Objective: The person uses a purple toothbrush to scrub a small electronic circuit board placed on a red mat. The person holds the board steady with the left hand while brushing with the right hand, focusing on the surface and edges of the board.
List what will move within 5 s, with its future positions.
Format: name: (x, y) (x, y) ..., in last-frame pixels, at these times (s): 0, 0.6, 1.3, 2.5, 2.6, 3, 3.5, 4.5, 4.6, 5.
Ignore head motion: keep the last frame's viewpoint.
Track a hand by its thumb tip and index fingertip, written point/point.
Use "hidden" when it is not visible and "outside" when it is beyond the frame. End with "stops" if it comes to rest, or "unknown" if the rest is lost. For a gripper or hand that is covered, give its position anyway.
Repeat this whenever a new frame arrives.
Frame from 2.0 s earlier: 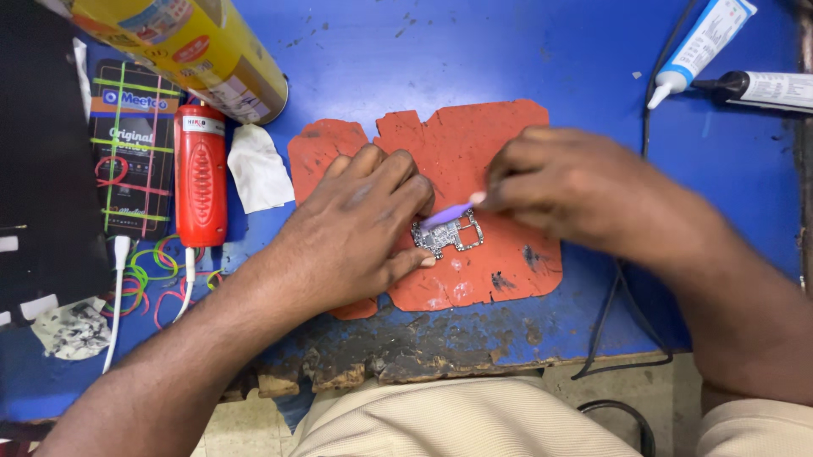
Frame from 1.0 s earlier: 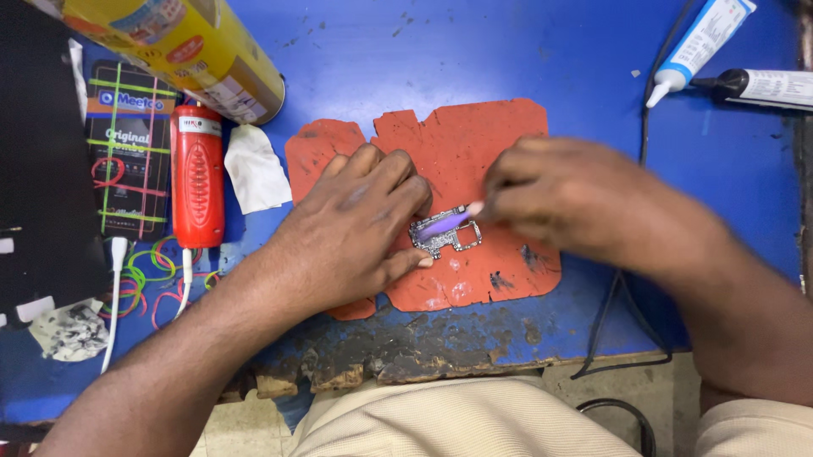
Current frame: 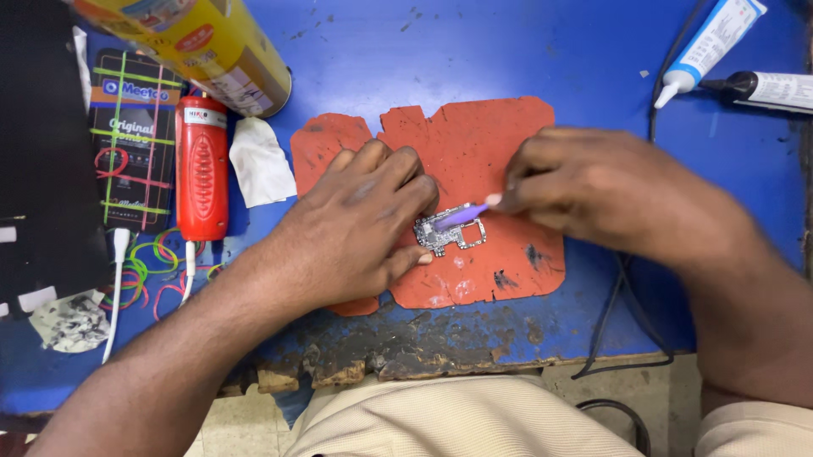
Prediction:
purple toothbrush: (466, 215) (468, 223) (469, 227) (437, 224) (461, 211) (452, 212) (443, 221) (449, 215) (456, 213) (433, 232)
left hand: (426, 265)/(425, 205) (410, 264)/(426, 204) (386, 242)/(420, 204) stops
right hand: (525, 229)/(501, 216) (528, 242)/(496, 227) (534, 241)/(500, 225) (520, 234)/(487, 224) (522, 222)/(496, 212) (522, 235)/(488, 216) (516, 237)/(481, 224) (513, 240)/(479, 219) (512, 229)/(487, 216) (509, 237)/(480, 224)

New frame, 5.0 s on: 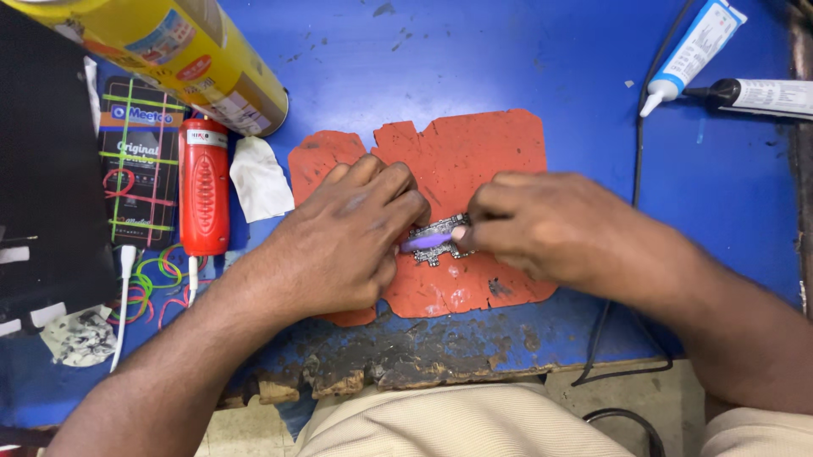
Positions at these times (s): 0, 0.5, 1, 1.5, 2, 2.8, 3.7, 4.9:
purple toothbrush: (431, 241) (459, 224) (439, 241) (461, 238) (445, 250) (454, 220) (465, 226) (437, 234)
left hand: (383, 247)/(411, 217) (384, 250)/(414, 213) (383, 249)/(413, 215) (384, 250)/(416, 212) (383, 249)/(415, 212) (384, 251)/(415, 216) (421, 270)/(415, 218) (419, 272)/(415, 219)
right hand: (505, 245)/(476, 233) (520, 238)/(485, 225) (525, 248)/(490, 234) (523, 256)/(490, 238) (533, 252)/(497, 242) (514, 236)/(478, 221) (525, 217)/(513, 201) (505, 235)/(492, 220)

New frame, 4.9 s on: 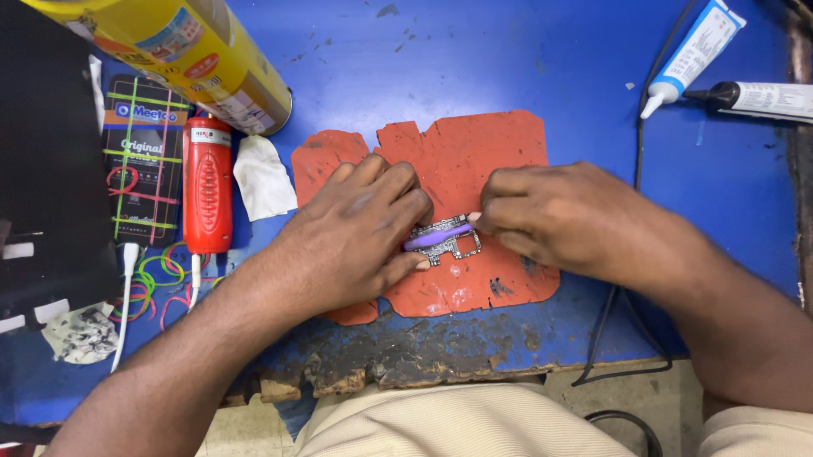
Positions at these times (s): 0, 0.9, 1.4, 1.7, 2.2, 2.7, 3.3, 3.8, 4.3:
purple toothbrush: (440, 236) (439, 237) (463, 223) (462, 224) (437, 229) (461, 222) (445, 227) (458, 221) (435, 231)

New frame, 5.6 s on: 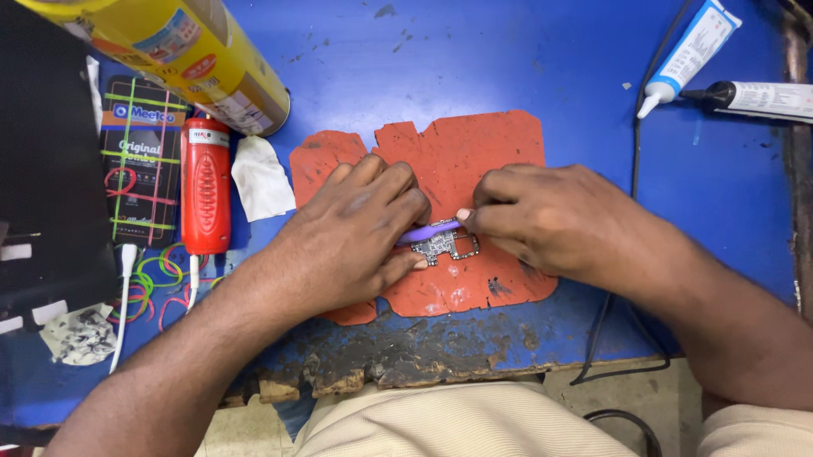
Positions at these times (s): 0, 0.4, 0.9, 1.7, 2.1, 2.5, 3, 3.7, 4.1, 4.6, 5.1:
purple toothbrush: (428, 232) (442, 225) (448, 221) (422, 229) (442, 224) (456, 218) (425, 230) (428, 229) (441, 223) (435, 225) (456, 216)

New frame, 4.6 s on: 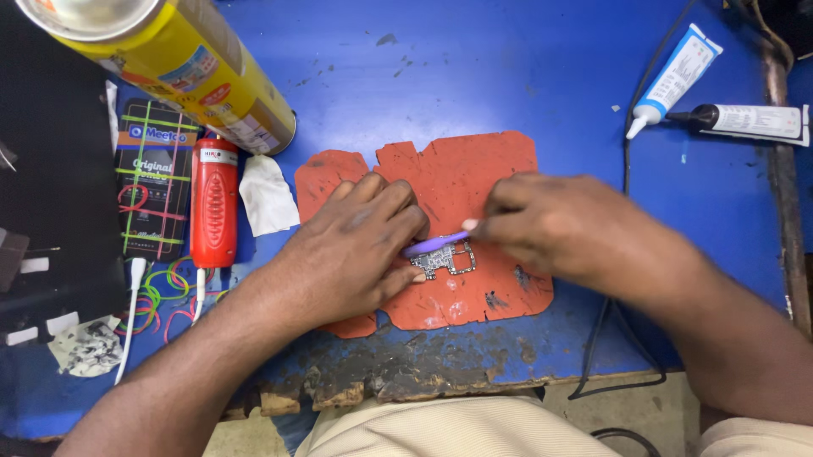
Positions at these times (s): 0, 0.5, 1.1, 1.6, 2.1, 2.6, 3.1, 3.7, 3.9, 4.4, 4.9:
purple toothbrush: (437, 242) (457, 234) (434, 246) (452, 236) (435, 245) (450, 239) (445, 239) (433, 243) (451, 239) (447, 243) (451, 237)
right hand: (520, 257)/(478, 232) (520, 245)/(496, 232) (525, 254)/(490, 235) (507, 245)/(482, 230) (529, 254)/(485, 236) (510, 245)/(476, 227) (515, 247)/(488, 234) (524, 255)/(484, 236) (512, 247)/(488, 233) (512, 251)/(479, 236) (511, 240)/(490, 227)

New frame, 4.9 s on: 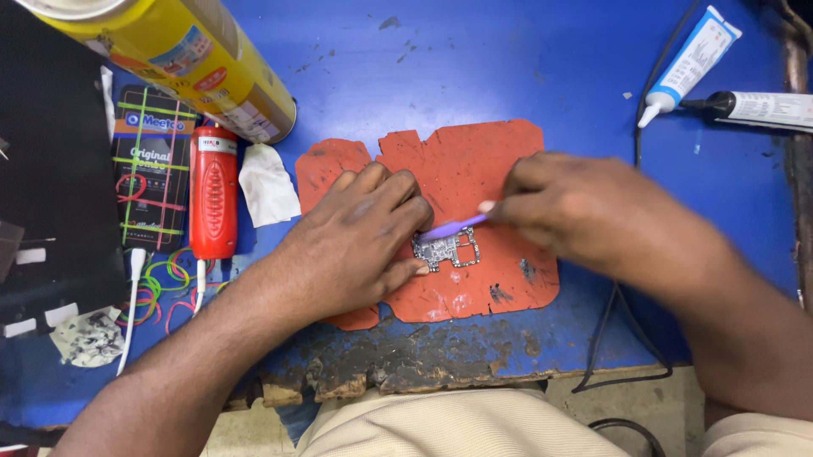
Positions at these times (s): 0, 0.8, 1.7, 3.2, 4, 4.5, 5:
purple toothbrush: (455, 227) (436, 236) (436, 236) (462, 236) (431, 244) (458, 228) (431, 248)
left hand: (419, 276)/(419, 225) (418, 274)/(419, 225) (418, 277)/(420, 225) (385, 271)/(420, 224) (411, 277)/(417, 229) (409, 278)/(421, 225) (409, 270)/(420, 226)
right hand: (516, 231)/(495, 217) (529, 244)/(483, 224) (530, 251)/(486, 227) (523, 242)/(499, 227) (522, 247)/(477, 228) (522, 239)/(494, 222) (526, 252)/(479, 230)

